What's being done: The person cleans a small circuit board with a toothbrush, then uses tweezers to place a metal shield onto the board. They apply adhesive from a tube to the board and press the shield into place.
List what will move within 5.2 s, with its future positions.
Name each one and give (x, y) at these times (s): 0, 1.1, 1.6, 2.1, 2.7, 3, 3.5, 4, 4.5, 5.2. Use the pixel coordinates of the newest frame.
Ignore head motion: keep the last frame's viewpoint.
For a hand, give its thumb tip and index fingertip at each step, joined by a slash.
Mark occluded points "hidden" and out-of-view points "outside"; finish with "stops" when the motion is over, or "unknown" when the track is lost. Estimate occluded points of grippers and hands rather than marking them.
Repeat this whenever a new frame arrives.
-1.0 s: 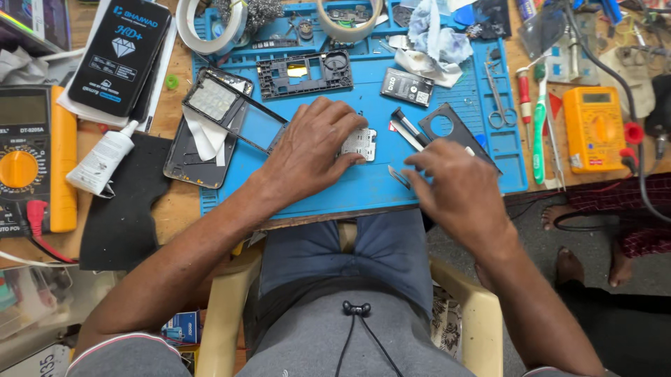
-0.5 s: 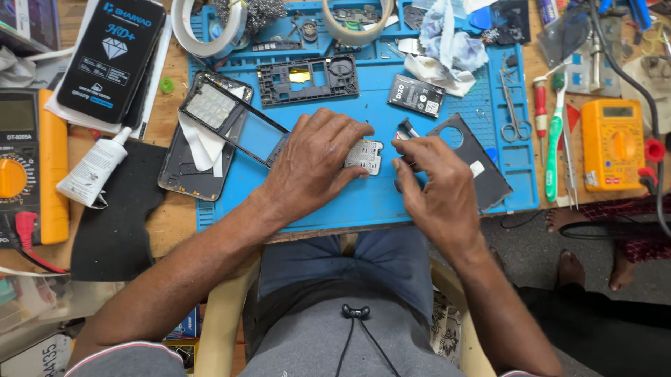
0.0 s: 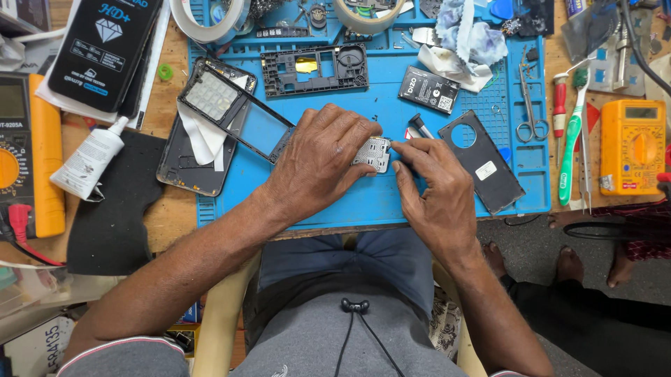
left hand: (375, 176)/(378, 132) (374, 175)/(379, 135) (374, 176)/(380, 134) (374, 174)/(379, 132) (375, 177)/(377, 133) (374, 177)/(376, 134) (375, 178)/(375, 135) (369, 176)/(377, 136) (369, 175)/(375, 143) (369, 175)/(374, 146)
right hand: (396, 163)/(395, 142) (391, 170)/(395, 143) (390, 171)/(388, 150) (438, 185)/(439, 163) (412, 169)/(410, 154) (398, 156)/(397, 141) (390, 151)/(393, 146) (384, 152)/(392, 149) (409, 155)/(411, 142) (414, 196)/(415, 178)

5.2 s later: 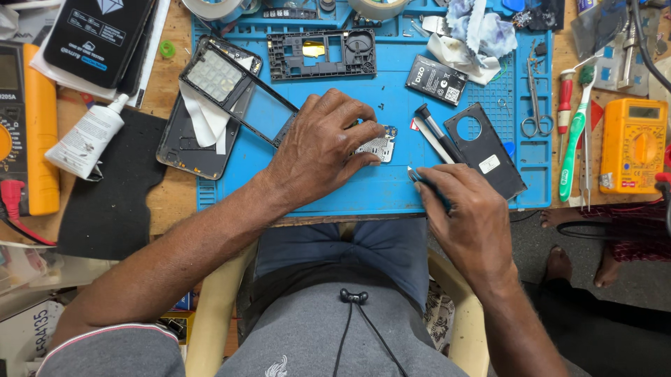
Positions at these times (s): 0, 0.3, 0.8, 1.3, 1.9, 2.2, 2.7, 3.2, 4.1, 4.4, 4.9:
metal tweezers: (436, 145) (436, 145) (444, 146) (488, 147) (444, 136) (426, 141) (412, 132) stops
right hand: (419, 187)/(421, 169) (435, 177)/(439, 159) (447, 185)/(445, 162) (463, 166)/(486, 127) (420, 142)/(431, 134) (410, 143)/(419, 135) (400, 140)/(411, 134) (398, 139)/(408, 135) (402, 137)/(411, 133) stops

